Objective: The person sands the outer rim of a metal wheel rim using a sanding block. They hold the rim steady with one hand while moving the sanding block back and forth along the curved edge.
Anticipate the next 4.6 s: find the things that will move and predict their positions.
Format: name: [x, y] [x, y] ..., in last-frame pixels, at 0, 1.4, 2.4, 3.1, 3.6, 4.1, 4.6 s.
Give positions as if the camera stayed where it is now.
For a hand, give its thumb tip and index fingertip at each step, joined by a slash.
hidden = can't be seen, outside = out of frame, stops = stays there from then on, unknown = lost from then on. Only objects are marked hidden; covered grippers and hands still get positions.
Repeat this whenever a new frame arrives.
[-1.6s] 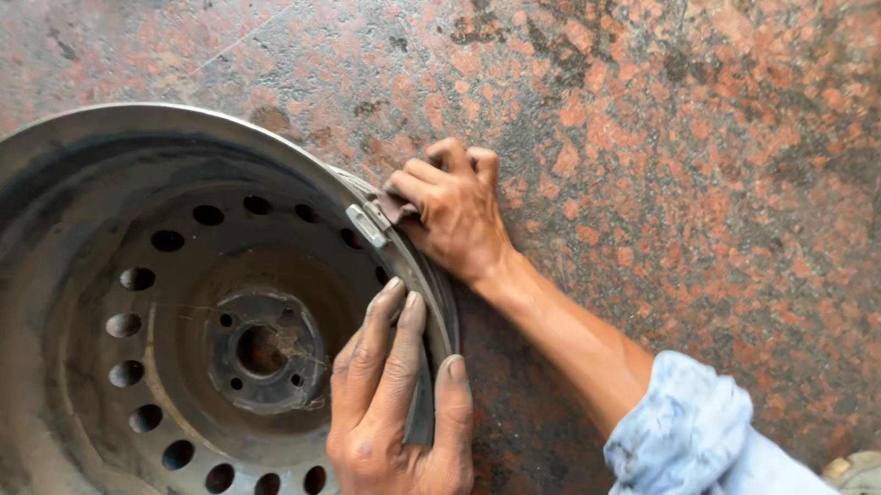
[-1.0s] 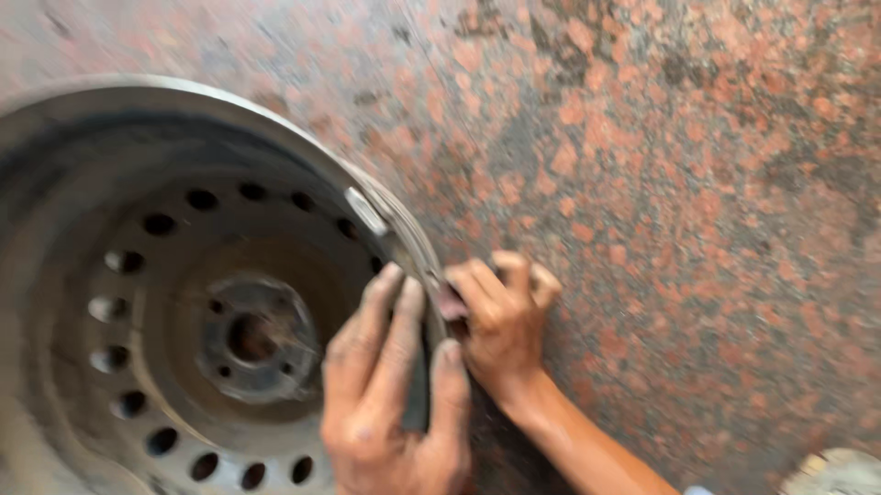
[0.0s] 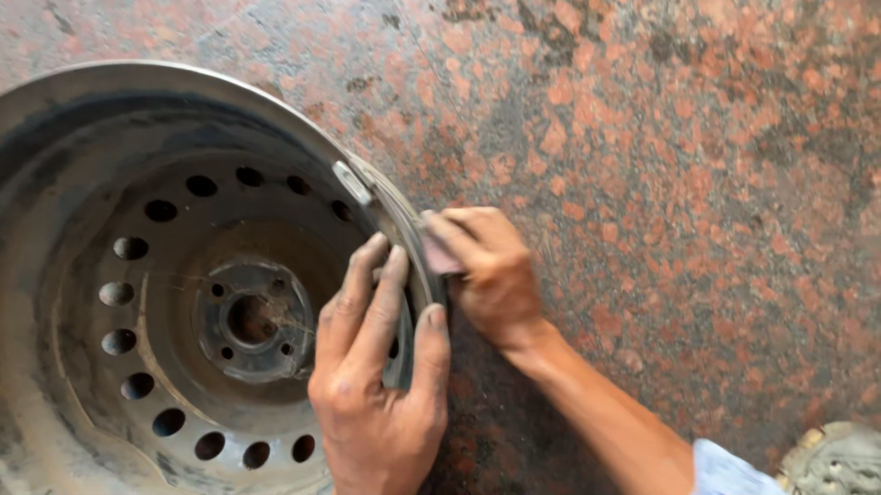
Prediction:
folded maroon and blue sandpaper: [439, 254] [462, 236] hidden [431, 164] hidden hidden hidden
left hand: [432, 315]/[394, 253] [431, 302]/[392, 242] [430, 310]/[391, 252] [437, 302]/[397, 248] [433, 296]/[395, 246] [421, 281]/[382, 229] [410, 277]/[373, 226]
right hand: [446, 248]/[432, 213] [433, 282]/[417, 230] [417, 243]/[392, 199] [423, 247]/[405, 201] [438, 301]/[429, 257] [430, 290]/[417, 246] [421, 262]/[402, 214]

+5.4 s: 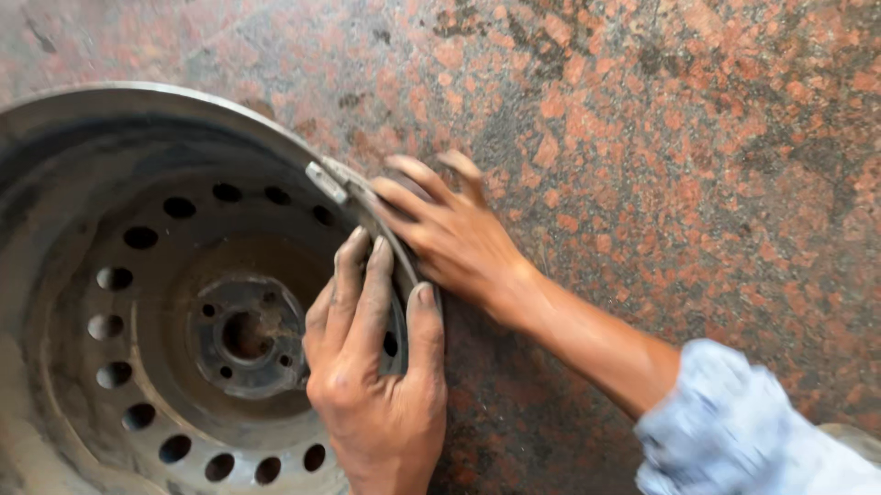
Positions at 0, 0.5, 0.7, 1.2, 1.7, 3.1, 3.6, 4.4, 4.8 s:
steel wheel rim: [246, 336] [252, 345] [250, 334] [264, 340] [266, 322] [244, 340] [250, 334] [246, 322] [242, 322]
folded maroon and blue sandpaper: hidden [471, 295] hidden hidden hidden [450, 216] [452, 269] [448, 267] [441, 263]
left hand: [424, 296]/[381, 244] [422, 292]/[391, 244] [408, 286]/[385, 238] [409, 281]/[384, 233] [417, 273]/[383, 223] [385, 214]/[353, 174] [388, 216]/[358, 173] [376, 217]/[348, 176] [379, 216]/[348, 170]
right hand: [411, 241]/[381, 206] [446, 320]/[424, 283] [418, 254]/[402, 214] [442, 310]/[424, 263] [445, 319]/[427, 275] [475, 238]/[434, 182] [430, 262]/[444, 254] [413, 242]/[440, 235] [410, 228]/[439, 217]

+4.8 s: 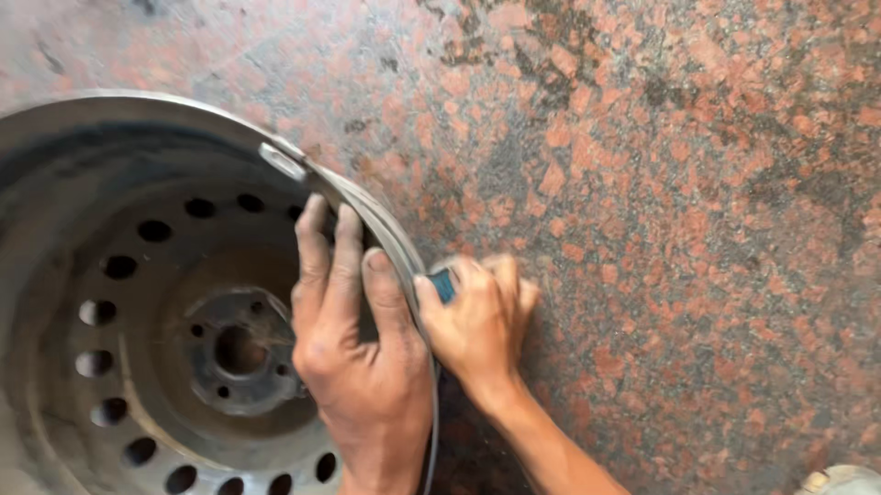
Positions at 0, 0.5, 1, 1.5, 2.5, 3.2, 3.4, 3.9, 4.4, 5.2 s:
steel wheel rim: [240, 349] [246, 340] [237, 341] [241, 340] [246, 350] [258, 340] [264, 353] [259, 349] [256, 351] [249, 367]
folded maroon and blue sandpaper: [442, 283] [392, 191] [423, 239] [444, 265] [450, 299] [454, 280] [456, 284] [453, 271] [442, 254] [459, 321]
left hand: [381, 242]/[351, 194] [386, 254]/[357, 207] [381, 258]/[354, 211] [384, 258]/[357, 209] [381, 252]/[351, 200] [381, 252]/[349, 197] [391, 251]/[360, 197] [388, 261]/[358, 209] [383, 253]/[353, 200] [390, 246]/[360, 191]
right hand: [411, 247]/[441, 237] [386, 210]/[413, 203] [387, 228]/[413, 215] [418, 263]/[444, 254] [421, 288]/[445, 284] [426, 279]/[452, 272] [426, 275]/[442, 266] [424, 286]/[439, 275] [414, 263]/[432, 256] [430, 285]/[456, 279]

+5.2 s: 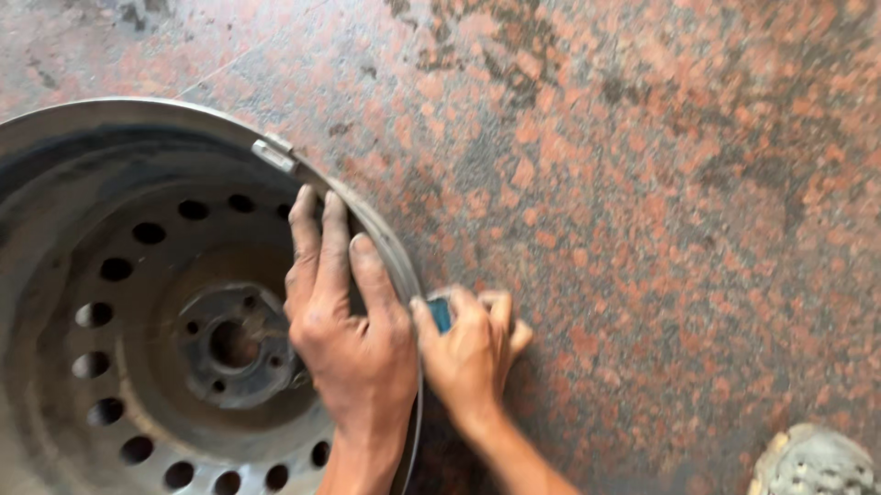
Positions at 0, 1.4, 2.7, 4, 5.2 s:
steel wheel rim: [234, 344] [251, 430] [245, 369] [224, 348] [227, 334]
folded maroon and blue sandpaper: [439, 312] [460, 315] hidden hidden hidden
left hand: [365, 230]/[337, 182] [469, 462]/[379, 405] [445, 358]/[377, 302] [367, 278]/[330, 256] [372, 267]/[300, 224]
right hand: [410, 278]/[436, 272] [451, 305]/[433, 279] [442, 320]/[408, 277] [396, 273]/[364, 232] [399, 283]/[380, 244]

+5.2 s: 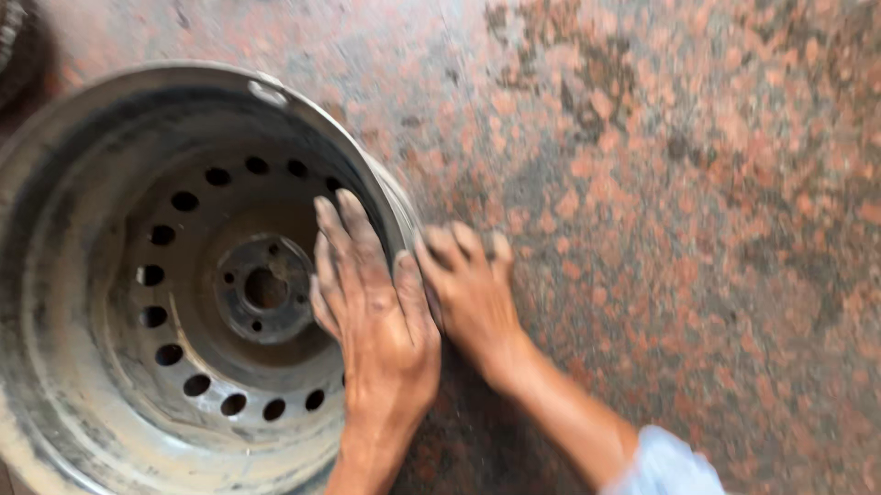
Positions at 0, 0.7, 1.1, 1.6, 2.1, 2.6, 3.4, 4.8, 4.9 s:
steel wheel rim: [264, 287] [263, 284] [254, 286] [252, 292] [250, 287] [259, 293] [251, 302] [251, 287] [256, 290]
left hand: [401, 262]/[348, 207] [391, 255]/[363, 203] [387, 253]/[358, 204] [386, 248]/[355, 198] [385, 245]/[351, 199] [380, 242]/[351, 194] [375, 239]/[345, 193] stops
right hand: [419, 280]/[412, 240] [417, 276]/[405, 238] [408, 260]/[402, 220] [420, 256]/[396, 223] [426, 239]/[397, 218] [417, 245]/[394, 213] [422, 282]/[404, 247] [413, 264]/[399, 233] [421, 271]/[400, 238]

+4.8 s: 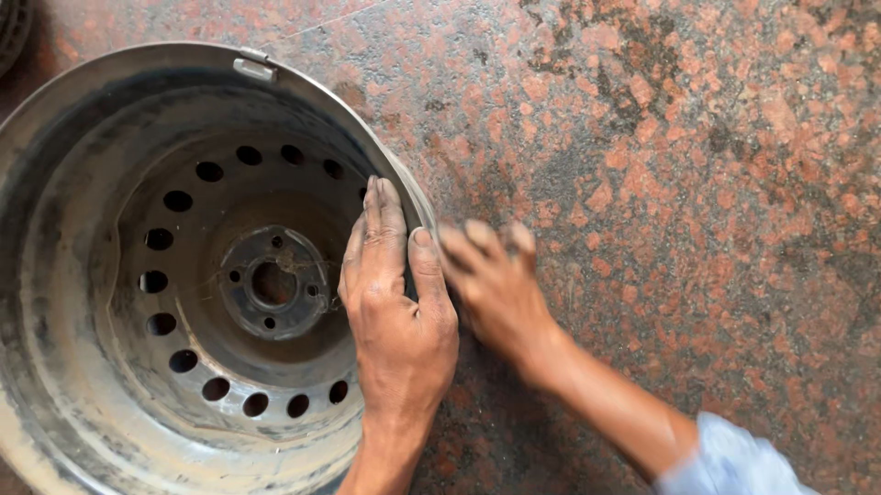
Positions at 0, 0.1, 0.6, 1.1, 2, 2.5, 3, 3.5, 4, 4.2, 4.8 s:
steel wheel rim: [273, 282] [277, 285] [273, 306] [273, 306] [273, 306] [277, 277] [283, 269] [270, 280] [272, 265] stops
folded maroon and blue sandpaper: hidden hidden [533, 342] [585, 411] [513, 355] [479, 234] [458, 191] [465, 255] [446, 178] [467, 256] [459, 234]
left hand: [423, 237]/[383, 187] [425, 241]/[384, 190] [458, 310]/[427, 257] [558, 385]/[543, 347] [443, 360]/[432, 301] [440, 285]/[423, 238] [442, 286]/[413, 231] [445, 285]/[419, 226] [447, 278]/[424, 222] stops
right hand: [441, 264]/[429, 231] [449, 272]/[429, 237] [528, 347]/[503, 304] [590, 414]/[585, 354] [504, 313]/[507, 303] [448, 229]/[469, 231] [438, 194]/[463, 209] [435, 226]/[460, 237] [431, 184]/[460, 201] [441, 219]/[472, 216] [432, 218]/[458, 224]

